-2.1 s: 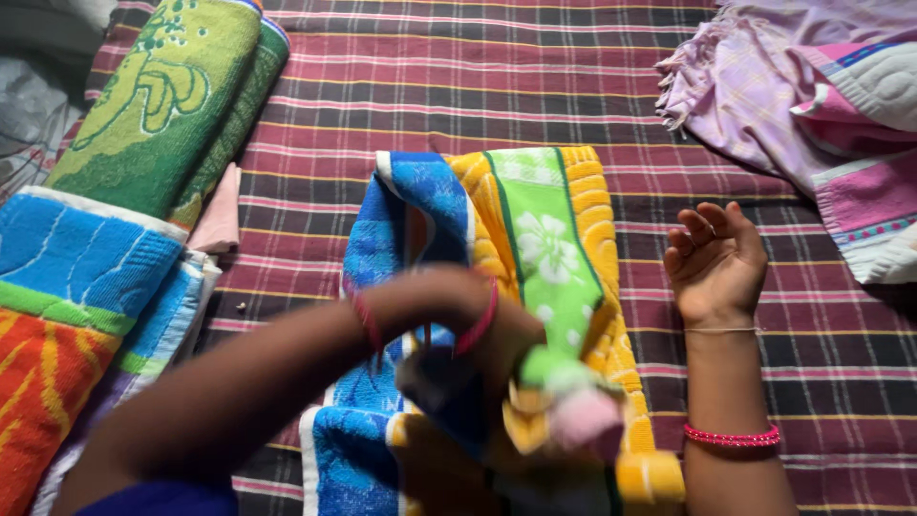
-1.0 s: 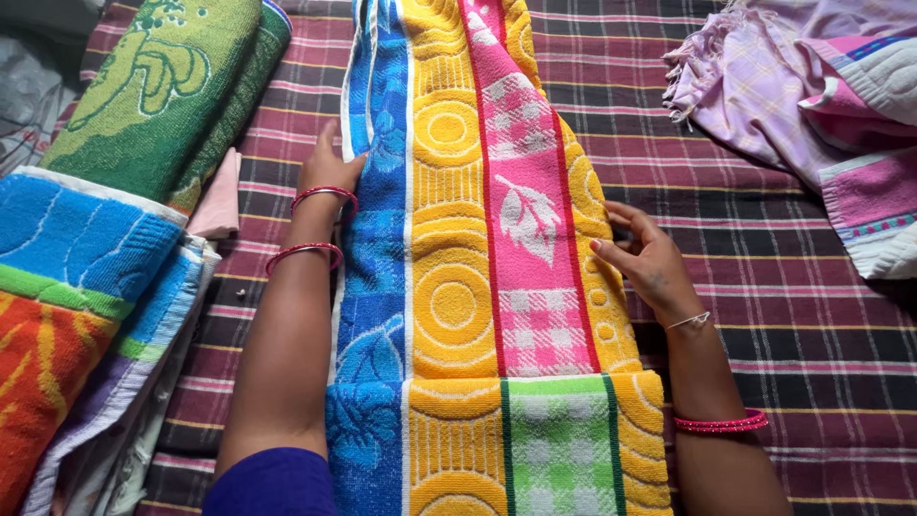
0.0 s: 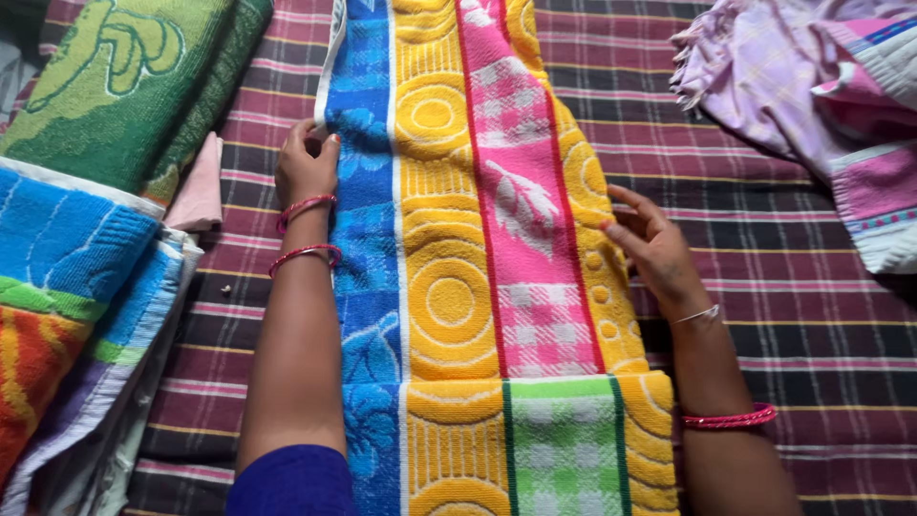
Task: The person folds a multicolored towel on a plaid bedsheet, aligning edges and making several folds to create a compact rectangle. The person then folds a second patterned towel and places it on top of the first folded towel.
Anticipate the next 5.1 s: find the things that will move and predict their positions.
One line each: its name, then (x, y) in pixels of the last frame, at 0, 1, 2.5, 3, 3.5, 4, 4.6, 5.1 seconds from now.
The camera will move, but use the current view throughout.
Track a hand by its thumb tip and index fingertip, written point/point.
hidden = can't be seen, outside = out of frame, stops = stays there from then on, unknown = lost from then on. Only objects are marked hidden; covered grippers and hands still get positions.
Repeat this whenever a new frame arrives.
multicolored striped towel: (473, 258) (496, 218) (482, 224) (482, 220) (478, 220) (478, 233) (485, 253) (493, 272)
left hand: (335, 140)/(318, 132) (353, 140)/(347, 134) (354, 148)/(339, 129) (369, 128)/(354, 121) (344, 98)/(320, 76) (472, 198)/(447, 136) (365, 201)/(324, 157) (393, 324)/(385, 266)
right hand: (608, 227)/(610, 192) (582, 48)/(573, 29) (479, 244)/(463, 177) (477, 242)/(461, 177) (477, 237)/(465, 166) (488, 215)/(487, 148) (650, 163)/(652, 131) (618, 334)/(606, 293)

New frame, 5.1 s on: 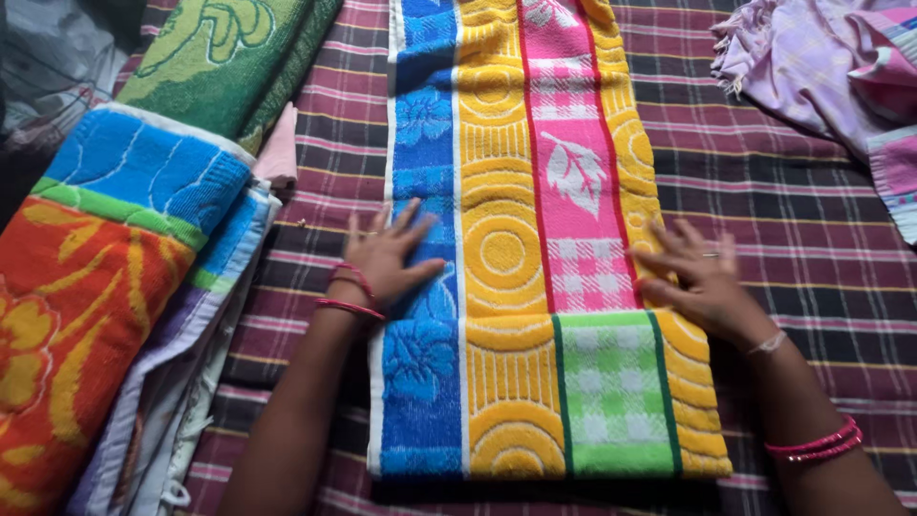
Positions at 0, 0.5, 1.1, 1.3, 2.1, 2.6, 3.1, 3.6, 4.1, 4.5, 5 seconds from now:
multicolored striped towel: (527, 236) (519, 247) (521, 218) (511, 176) (513, 177) (513, 185) (514, 182) (515, 229) (516, 184) (513, 183) (516, 226)
left hand: (439, 269)/(433, 220) (370, 388)/(406, 358) (384, 320)/(380, 285) (382, 272)/(367, 249) (382, 273)/(371, 268) (364, 299)/(370, 254) (364, 307)/(384, 270) (352, 371)/(371, 352) (326, 255)/(357, 236) (380, 265)/(355, 236) (381, 327)/(374, 311)
right hand: (641, 288)/(631, 254) (694, 386)/(674, 330) (703, 296)/(677, 286) (679, 267)/(673, 251) (660, 283)/(660, 298) (688, 305)/(689, 236) (685, 313)/(650, 272) (696, 369)/(679, 340) (708, 272)/(678, 240) (663, 275)/(671, 248) (664, 342)/(656, 318)

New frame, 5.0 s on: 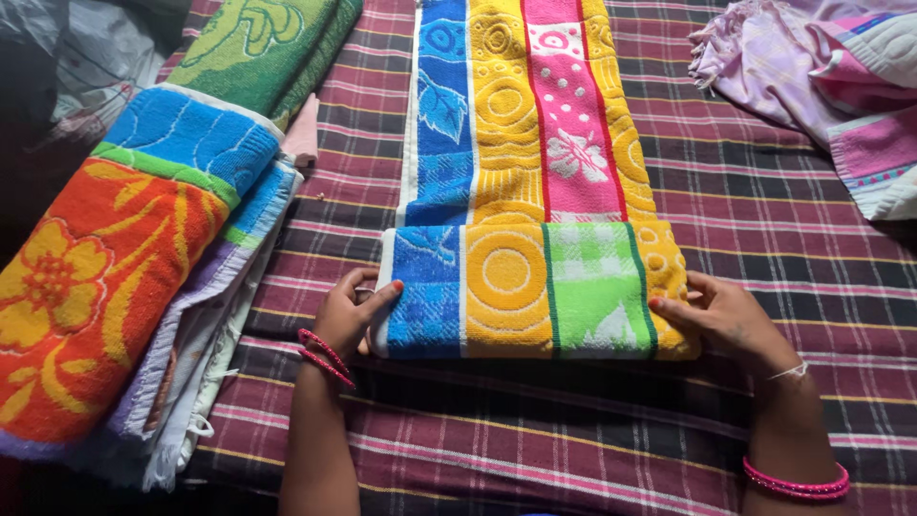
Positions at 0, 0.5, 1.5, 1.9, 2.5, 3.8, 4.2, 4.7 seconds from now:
multicolored striped towel: (523, 201) (531, 203) (528, 202) (530, 206) (526, 201) (518, 193) (523, 185) (528, 167)
left hand: (398, 285)/(391, 276) (417, 207)/(418, 184) (467, 201)/(474, 168) (517, 218)/(504, 170) (463, 164)/(434, 125) (389, 201)/(375, 161) (396, 282)/(403, 234) (398, 236)/(387, 201)
right hand: (658, 301)/(651, 285) (501, 333)/(495, 278) (558, 269)/(545, 225) (556, 225)/(545, 190) (576, 188)/(577, 135) (659, 220)/(668, 180) (661, 277)/(688, 208) (655, 226)/(649, 213)

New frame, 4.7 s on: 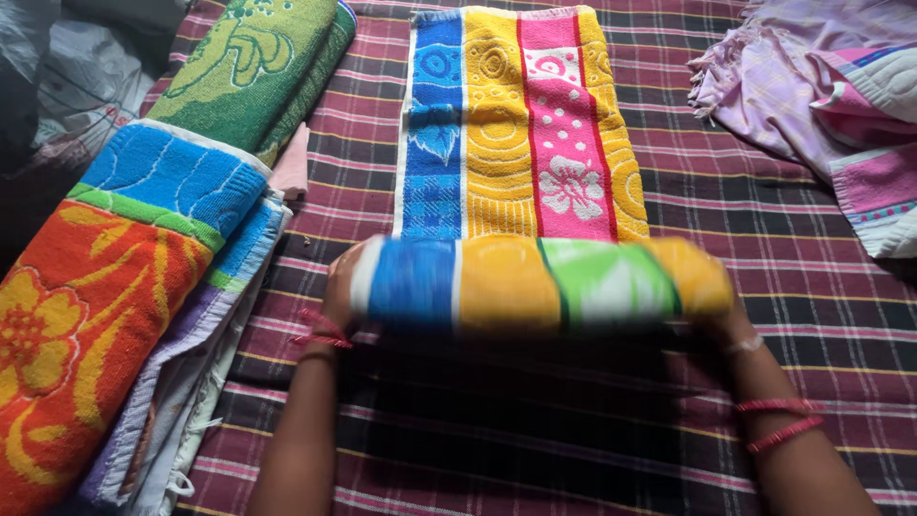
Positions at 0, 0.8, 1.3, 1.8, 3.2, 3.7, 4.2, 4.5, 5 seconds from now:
multicolored striped towel: (526, 201) (523, 170) (534, 297) (528, 287) (538, 283) (531, 288) (535, 292) (533, 288) (538, 198)
left hand: (392, 275)/(381, 237) (402, 253)/(392, 252) (385, 395)/(363, 402) (530, 310)/(537, 279) (446, 163)/(432, 135) (413, 169)/(388, 147) (383, 299)/(385, 246) (376, 344)/(396, 301) (387, 235)/(381, 230)
right hand: (658, 264)/(651, 249) (660, 253)/(649, 258) (704, 403)/(699, 404) (566, 320)/(546, 281) (571, 207)/(578, 150) (629, 166)/(644, 143) (666, 289)/(671, 246) (658, 348)/(651, 297) (670, 271)/(668, 260)

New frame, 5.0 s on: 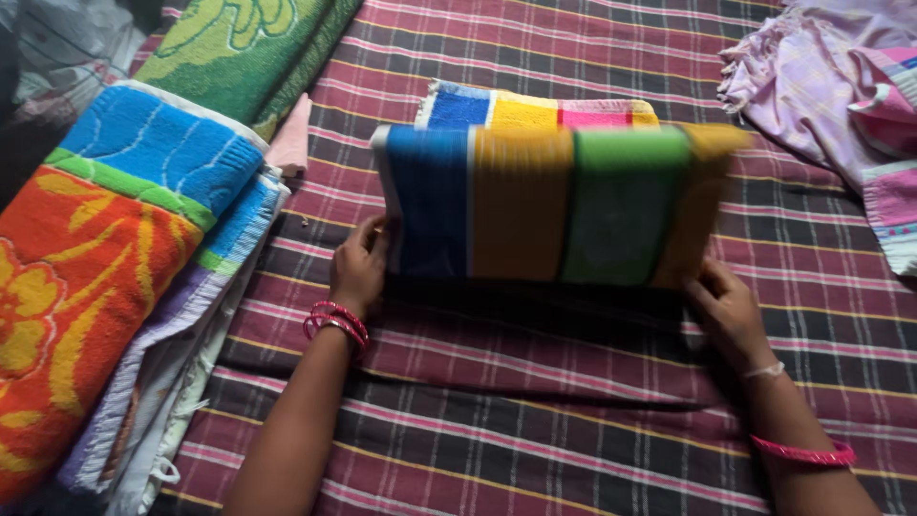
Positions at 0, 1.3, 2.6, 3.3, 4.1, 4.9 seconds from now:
multicolored striped towel: (552, 193) (601, 249) (620, 249) (688, 282) (710, 283) (671, 274)
left hand: (393, 227)/(386, 220) (474, 313)/(464, 320) (486, 269)/(472, 244) (567, 355)/(601, 334) (637, 250)/(652, 216) (667, 231)/(676, 195)
right hand: (685, 279)/(683, 266) (660, 286)/(715, 240) (584, 342)/(598, 304) (744, 423)/(773, 382) (761, 434)/(778, 391) (701, 428)/(725, 399)

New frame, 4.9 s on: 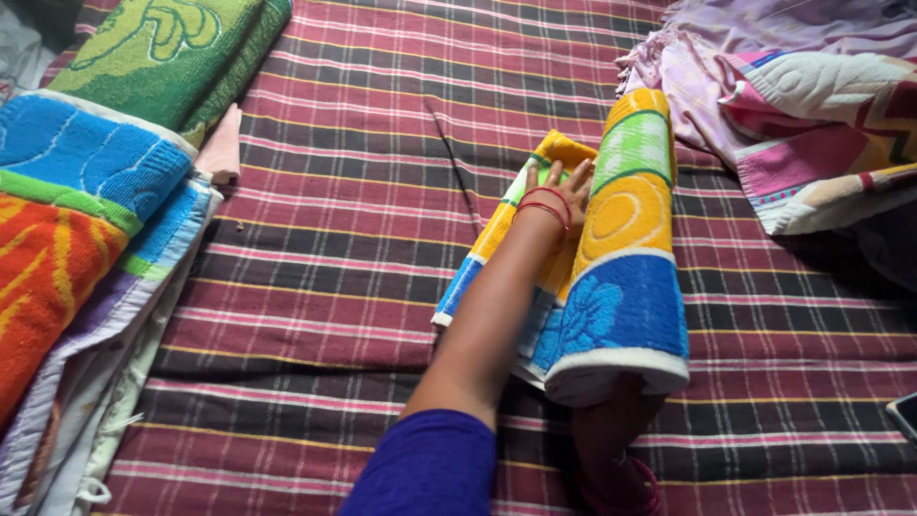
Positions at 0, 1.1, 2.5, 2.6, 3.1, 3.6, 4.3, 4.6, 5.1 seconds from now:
multicolored striped towel: (602, 251) (568, 243) (523, 237) (530, 238) (509, 230) (514, 235) (519, 233) (549, 190) (508, 245)
left hand: (594, 212)/(599, 180) (535, 202)/(532, 209) (529, 294)/(535, 275) (531, 309)/(537, 280) (583, 244)/(590, 197) (509, 200)/(479, 155) (421, 184)/(393, 156) (395, 157)/(387, 109) (340, 214)/(344, 209)
right hand: (634, 379)/(654, 353) (582, 321)/(622, 274) (668, 303)/(693, 281) (649, 302)/(698, 269) (572, 213)/(582, 169) (558, 249)/(584, 206) (625, 257)/(624, 238) (675, 238)/(688, 188) (623, 349)/(610, 329)

